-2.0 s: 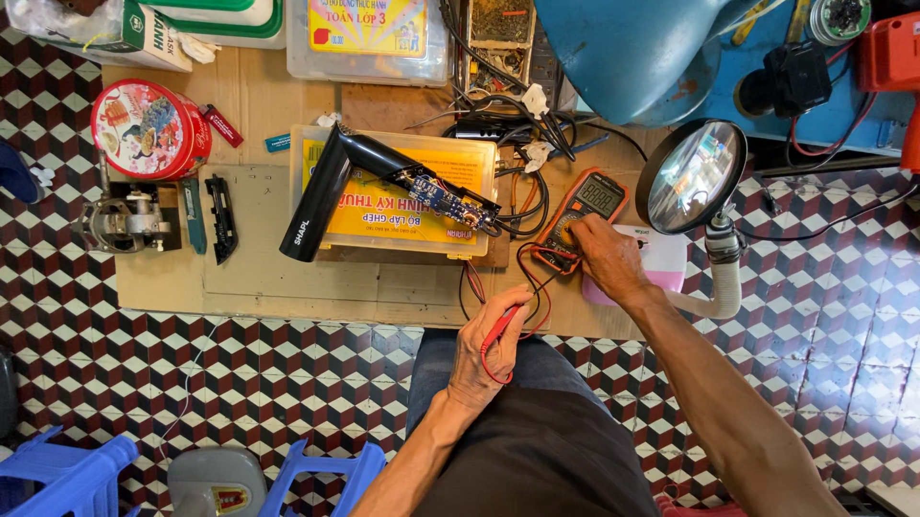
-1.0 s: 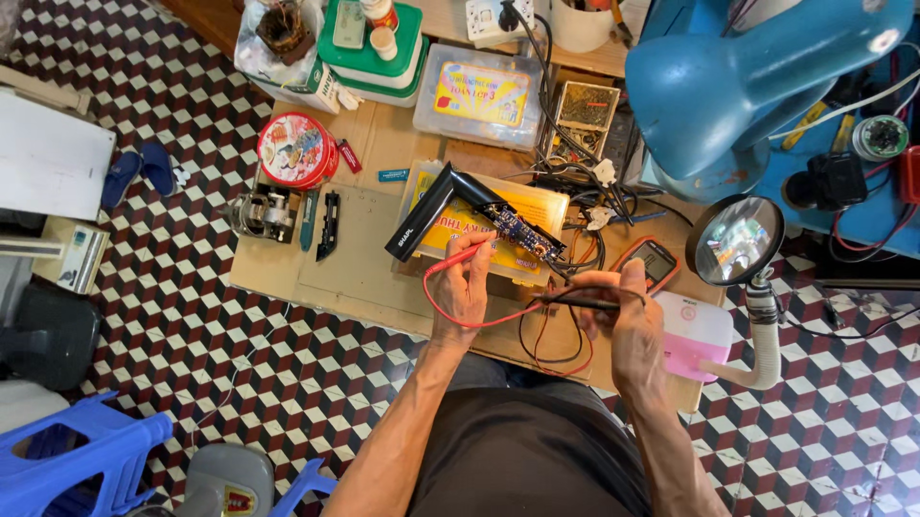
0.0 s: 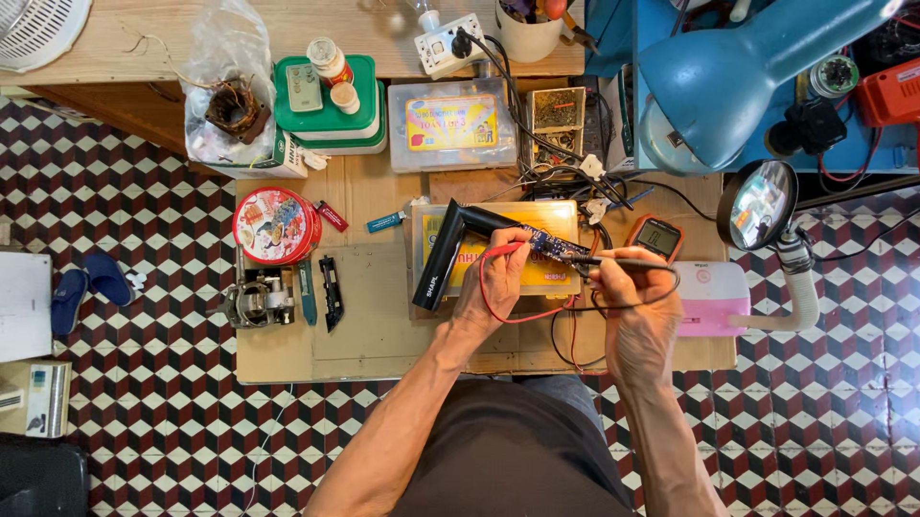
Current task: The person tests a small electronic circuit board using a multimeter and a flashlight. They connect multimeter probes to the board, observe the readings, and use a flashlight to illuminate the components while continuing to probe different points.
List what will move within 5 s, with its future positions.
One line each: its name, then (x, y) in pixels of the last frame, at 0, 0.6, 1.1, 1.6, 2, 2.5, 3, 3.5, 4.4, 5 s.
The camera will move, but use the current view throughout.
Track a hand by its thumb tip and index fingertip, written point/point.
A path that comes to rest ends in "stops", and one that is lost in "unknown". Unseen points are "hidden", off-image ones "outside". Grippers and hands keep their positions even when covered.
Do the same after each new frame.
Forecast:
black multimeter probe: (611, 261) (593, 238) (585, 242) (577, 248) stops
right hand: (614, 264)/(620, 246) (563, 230)/(568, 227) (558, 238)/(563, 234) stops

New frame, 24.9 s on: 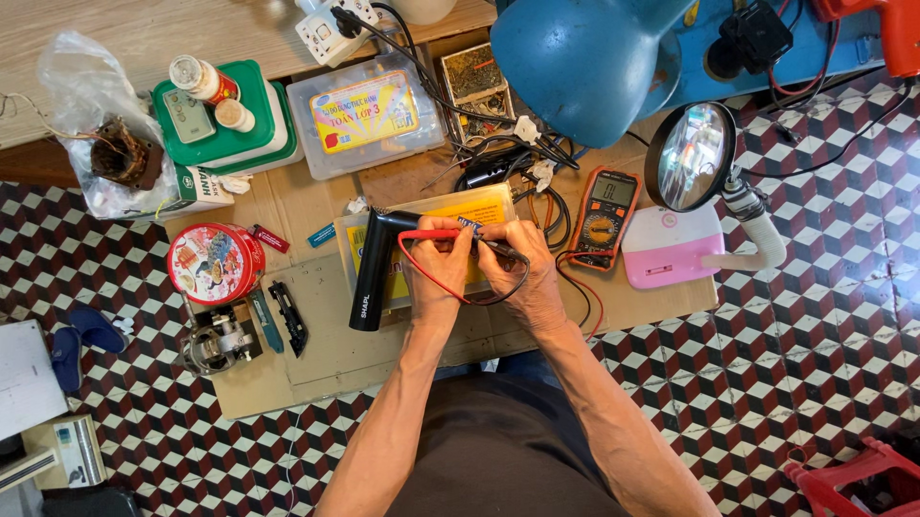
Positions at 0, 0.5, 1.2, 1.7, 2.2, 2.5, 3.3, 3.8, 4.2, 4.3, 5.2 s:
red multimeter probe: (434, 234) (437, 243) (443, 221) (444, 221) (445, 222) (445, 222) (447, 220) (452, 211) (457, 205) stops
left hand: (468, 228)/(456, 228) (459, 238)/(457, 226) (464, 227)/(460, 221) (466, 227)/(463, 223) (467, 227)/(464, 222) (467, 229)/(471, 226) (469, 225)/(464, 219) stops

